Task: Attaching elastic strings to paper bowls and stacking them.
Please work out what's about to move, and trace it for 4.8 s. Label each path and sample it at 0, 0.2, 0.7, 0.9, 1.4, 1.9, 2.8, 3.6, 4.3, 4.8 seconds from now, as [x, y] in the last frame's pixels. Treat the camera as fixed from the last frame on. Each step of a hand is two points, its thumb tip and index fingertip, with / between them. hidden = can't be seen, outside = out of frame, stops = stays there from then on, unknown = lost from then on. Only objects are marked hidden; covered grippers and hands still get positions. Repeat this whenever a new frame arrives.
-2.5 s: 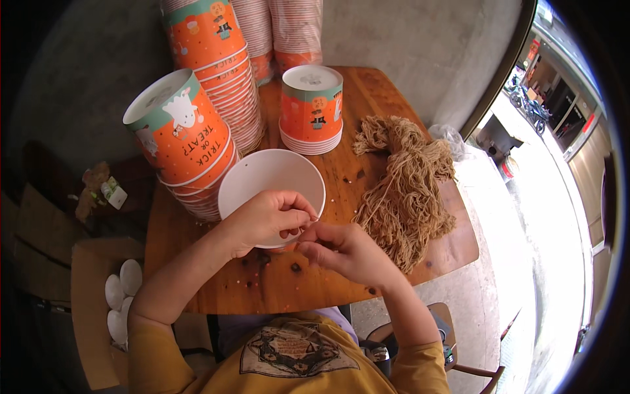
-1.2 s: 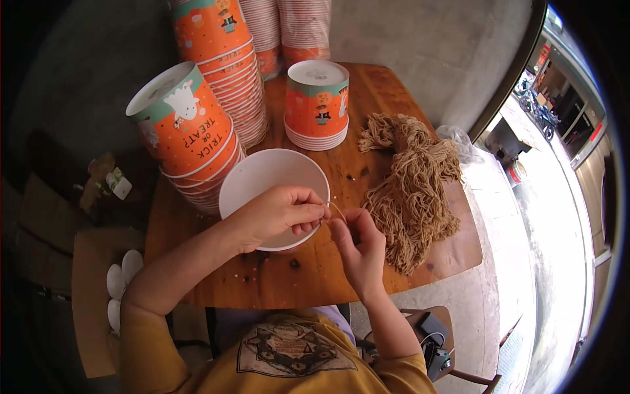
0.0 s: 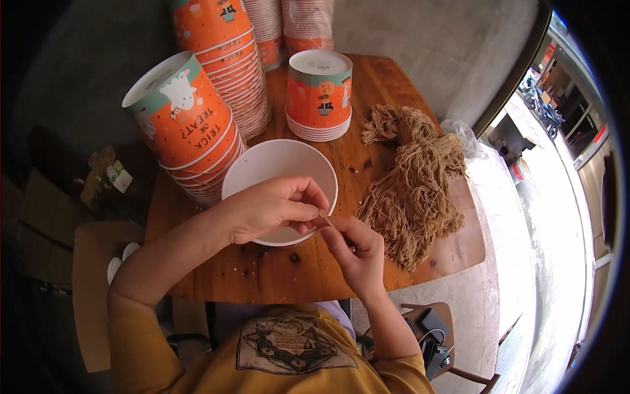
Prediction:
left hand: [317, 214]/[323, 209] [315, 213]/[324, 202] [313, 217]/[329, 195] [310, 217]/[317, 207] [310, 217]/[312, 211] [310, 220]/[313, 211] [322, 210]/[319, 201] [325, 217]/[324, 204] [307, 214]/[310, 209] [323, 222]/[322, 214]
right hand: [326, 228]/[325, 224] [335, 226]/[336, 218] [324, 224]/[330, 220] [323, 223]/[329, 221] [320, 231]/[327, 226] [318, 232]/[326, 227] [332, 218]/[341, 211] [331, 221]/[338, 215] [330, 224]/[337, 222] [331, 225]/[337, 223]

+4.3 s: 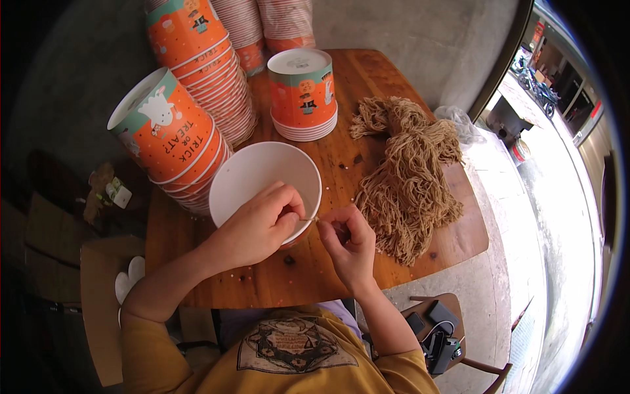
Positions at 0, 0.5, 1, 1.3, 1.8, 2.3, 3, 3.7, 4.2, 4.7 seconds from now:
orange paper bowl with white interior: [265, 193] [267, 193] [267, 192] [267, 192] [267, 192] [266, 193] [286, 197] [316, 203] [315, 200] [325, 206]
tan elastic string: [311, 219] [318, 222] [318, 222] [321, 223] [316, 220] [314, 222] [331, 242] [301, 220] [296, 217] [302, 220]
left hand: [294, 216]/[296, 211] [310, 224]/[308, 215] [309, 223]/[307, 215] unknown
right hand: [319, 224]/[326, 222] [320, 226]/[326, 222] [324, 229]/[328, 222] [325, 229]/[331, 225] [315, 227]/[323, 217] [316, 234]/[323, 224] [350, 253]/[352, 246] [313, 216]/[316, 213] [319, 201]/[323, 197] [320, 202]/[326, 200]

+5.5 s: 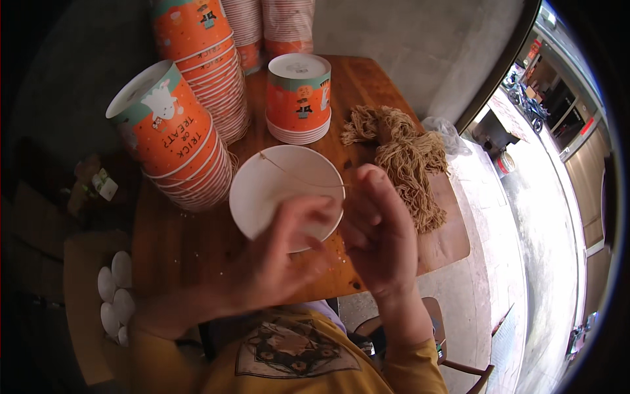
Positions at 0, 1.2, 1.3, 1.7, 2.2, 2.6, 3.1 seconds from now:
tan elastic string: [303, 180] [340, 207] [343, 206] [340, 204] [338, 194] [339, 194] [335, 189]
left hand: [319, 246]/[317, 194] [308, 277]/[313, 249] [307, 278]/[311, 250] [287, 256]/[291, 233] [294, 248]/[307, 230] [296, 244]/[310, 226] [302, 231]/[300, 231]
right hand: [378, 173]/[360, 174] [320, 283]/[320, 268] [317, 282]/[318, 270] [319, 262]/[325, 260] [311, 244]/[322, 245] [310, 241]/[320, 240] [310, 242]/[322, 237]

